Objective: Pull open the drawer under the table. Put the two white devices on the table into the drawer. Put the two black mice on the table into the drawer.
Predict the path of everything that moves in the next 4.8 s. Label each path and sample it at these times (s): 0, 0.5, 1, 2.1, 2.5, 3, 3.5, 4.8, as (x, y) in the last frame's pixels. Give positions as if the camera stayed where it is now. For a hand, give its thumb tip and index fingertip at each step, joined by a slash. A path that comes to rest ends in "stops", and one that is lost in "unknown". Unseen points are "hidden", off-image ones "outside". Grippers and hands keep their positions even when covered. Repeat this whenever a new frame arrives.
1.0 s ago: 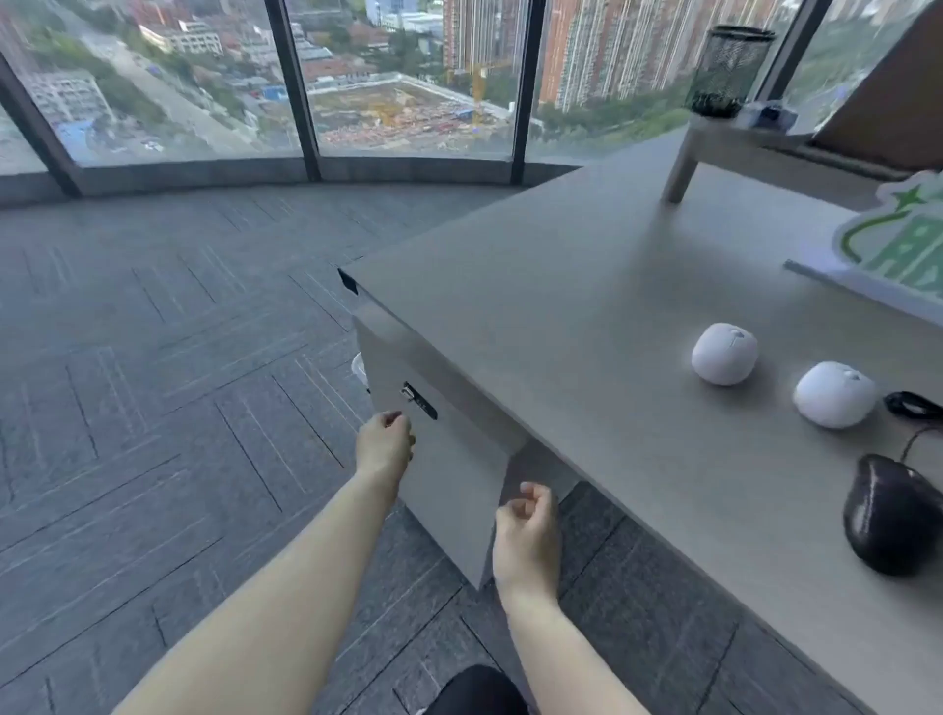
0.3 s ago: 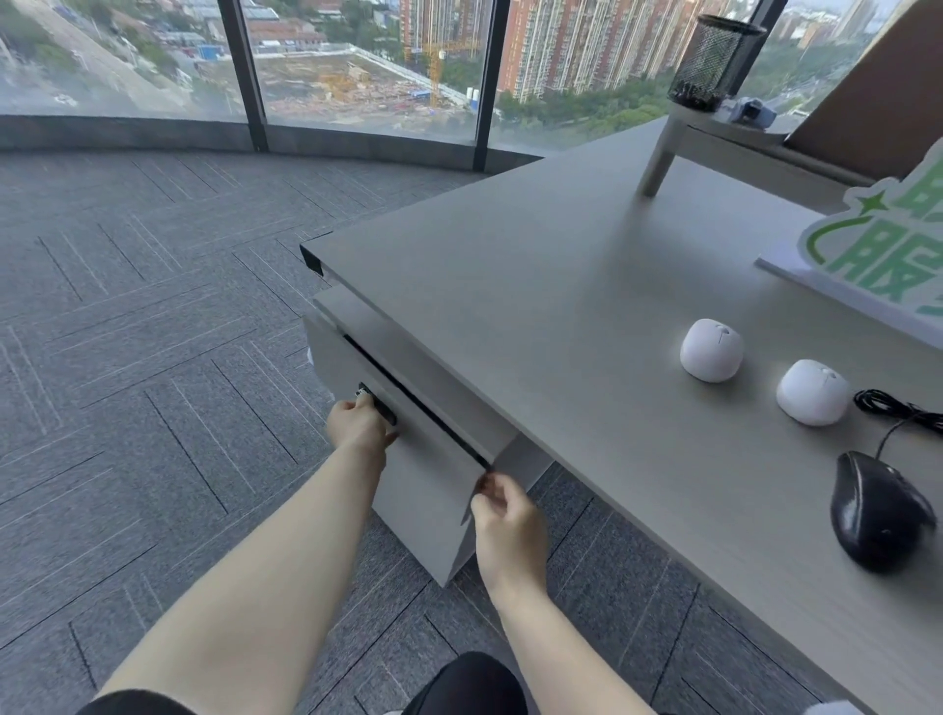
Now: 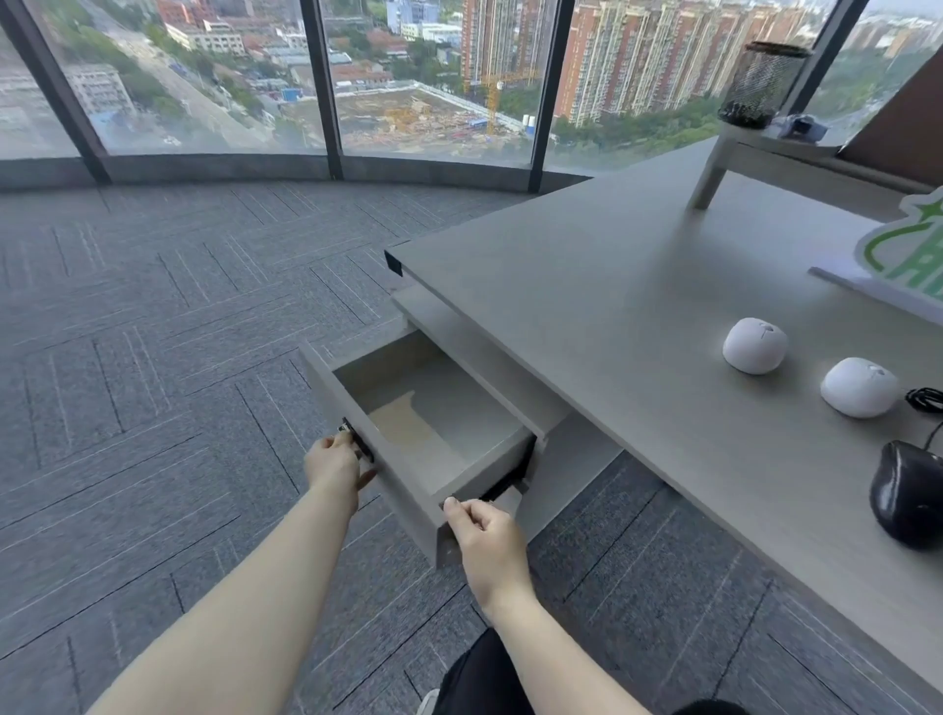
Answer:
gray desk drawer: (417, 431) (367, 480) (362, 473) stops
white wireless mouse: (754, 345) (754, 345) (754, 345) (559, 309) (356, 419) (371, 423) (366, 448) (366, 448)
white wireless mouse: (859, 386) (859, 386) (859, 386) (702, 290) (428, 412) (434, 434) (440, 453) (440, 453)
black wired mouse: (909, 494) (909, 494) (909, 494) (909, 494) (909, 494) (909, 494) (909, 494) (308, 323)
black wired mouse: hidden hidden outside outside outside outside outside (473, 324)
left hand: (348, 436)/(355, 435) (216, 510)/(231, 507) (382, 364)/(388, 346) (575, 329)/(548, 288) (365, 438)/(343, 406) (376, 418)/(365, 410) (724, 362)/(719, 348) (330, 342)/(300, 301)
right hand: (447, 498)/(453, 544) (288, 627)/(296, 651) (575, 410)/(559, 396) (675, 303)/(674, 257) (412, 429)/(418, 391) (427, 441)/(423, 412) (849, 369)/(821, 346) (458, 338)/(470, 285)

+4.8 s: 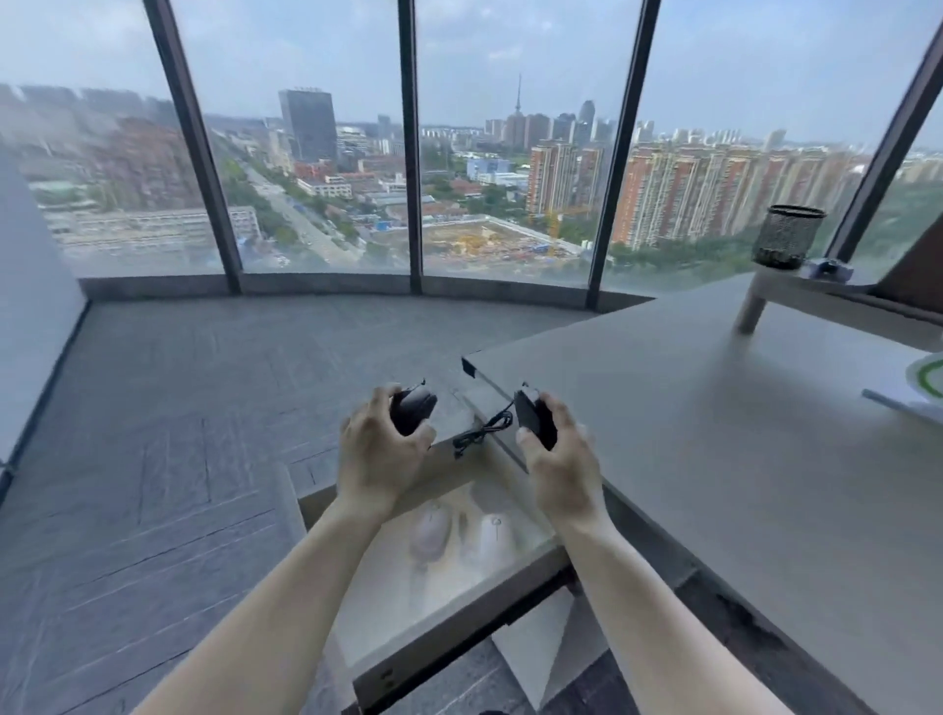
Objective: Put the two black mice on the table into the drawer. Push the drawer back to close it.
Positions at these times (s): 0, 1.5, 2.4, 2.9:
gray desk drawer: (435, 568) (419, 567) (502, 498) (526, 481)
black wired mouse: (411, 408) (360, 608) (360, 608) hidden
black wired mouse: (535, 417) (427, 594) (427, 594) hidden
left hand: (424, 424)/(404, 392) (291, 604)/(310, 594) (486, 523)/(493, 502) (531, 497)/(533, 489)
right hand: (522, 428)/(533, 387) (311, 707)/(360, 687) (530, 575)/(571, 563) (578, 539)/(594, 543)

